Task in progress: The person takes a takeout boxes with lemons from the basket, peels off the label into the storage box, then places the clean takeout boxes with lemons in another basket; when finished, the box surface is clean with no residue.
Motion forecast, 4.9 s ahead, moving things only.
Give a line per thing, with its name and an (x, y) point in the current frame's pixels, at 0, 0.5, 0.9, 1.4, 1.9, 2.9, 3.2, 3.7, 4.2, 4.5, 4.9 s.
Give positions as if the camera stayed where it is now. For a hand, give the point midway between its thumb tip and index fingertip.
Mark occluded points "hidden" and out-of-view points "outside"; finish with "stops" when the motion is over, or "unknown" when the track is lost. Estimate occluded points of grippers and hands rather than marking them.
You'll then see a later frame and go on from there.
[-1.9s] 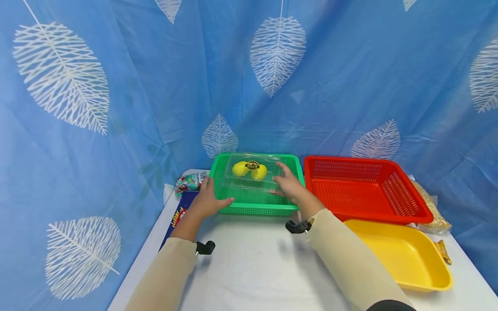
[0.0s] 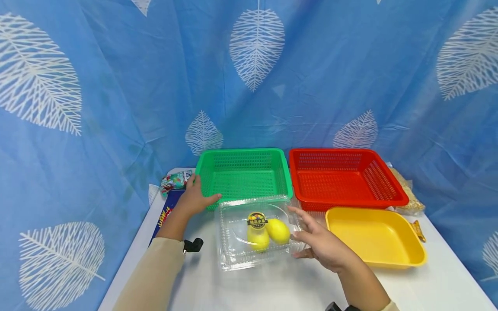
clear plastic takeout box with two lemons: (259, 232) (262, 242) (264, 237) (263, 233) stops
round black and yellow label sticker: (257, 220) (260, 233) (261, 229) (260, 226) (259, 223) stops
left hand: (209, 184) (209, 184) (209, 183) (216, 205) (235, 222) stops
right hand: (292, 221) (294, 234) (294, 232) (294, 229) (295, 227) (283, 222) (269, 223) stops

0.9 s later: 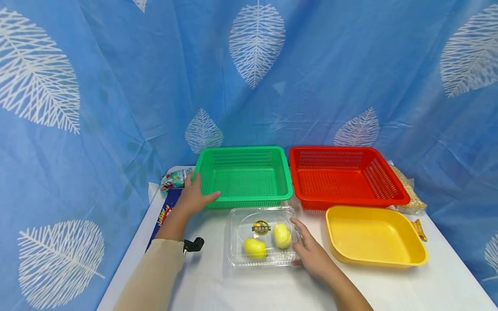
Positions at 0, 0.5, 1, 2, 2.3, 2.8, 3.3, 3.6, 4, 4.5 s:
left hand: (209, 181) (215, 204) (235, 221) stops
right hand: (294, 231) (293, 228) (295, 226) (282, 221) (269, 222) (269, 225) (269, 224) (269, 224) stops

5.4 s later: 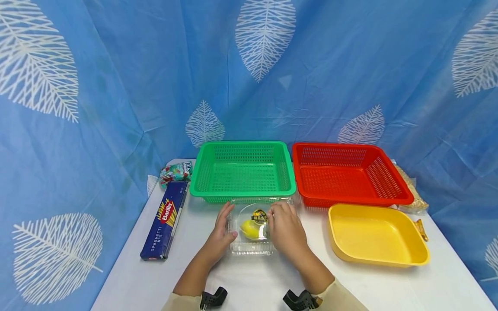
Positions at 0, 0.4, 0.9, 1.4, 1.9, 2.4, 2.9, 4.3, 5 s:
round black and yellow label sticker: (260, 217) (260, 217) (262, 214) (261, 215) (271, 217) (306, 216) (343, 219) (361, 235) (362, 235)
right hand: (271, 217) (271, 216) (273, 214) (272, 215) (283, 217) (320, 219) (358, 221) (373, 236) (371, 242)

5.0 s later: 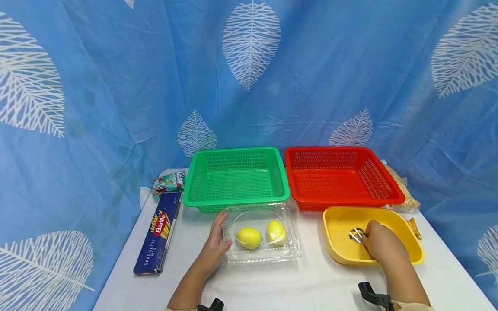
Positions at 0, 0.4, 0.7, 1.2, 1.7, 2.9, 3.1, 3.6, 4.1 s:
right hand: (367, 241) (370, 240) (370, 235) (378, 220) (391, 190) (379, 179) (380, 180) stops

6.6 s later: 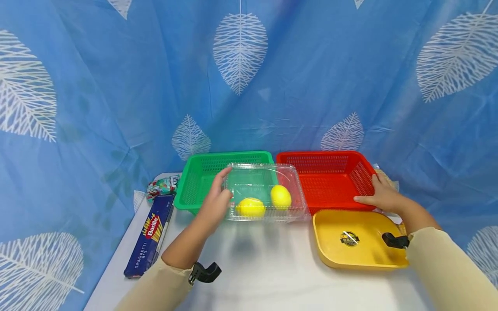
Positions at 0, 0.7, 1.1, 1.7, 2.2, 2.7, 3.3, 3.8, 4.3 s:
clear plastic takeout box with two lemons: (265, 192) (279, 176) (289, 173) (311, 177) (322, 180) (330, 182) (338, 185) stops
left hand: (231, 180) (251, 159) (268, 154) (298, 158) (306, 166) (314, 173) (320, 181) (320, 181) (292, 194)

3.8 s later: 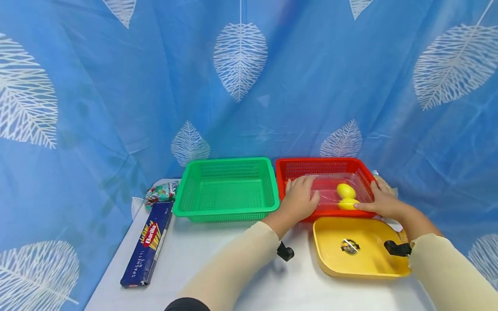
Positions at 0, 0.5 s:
left hand: (319, 187) (292, 201)

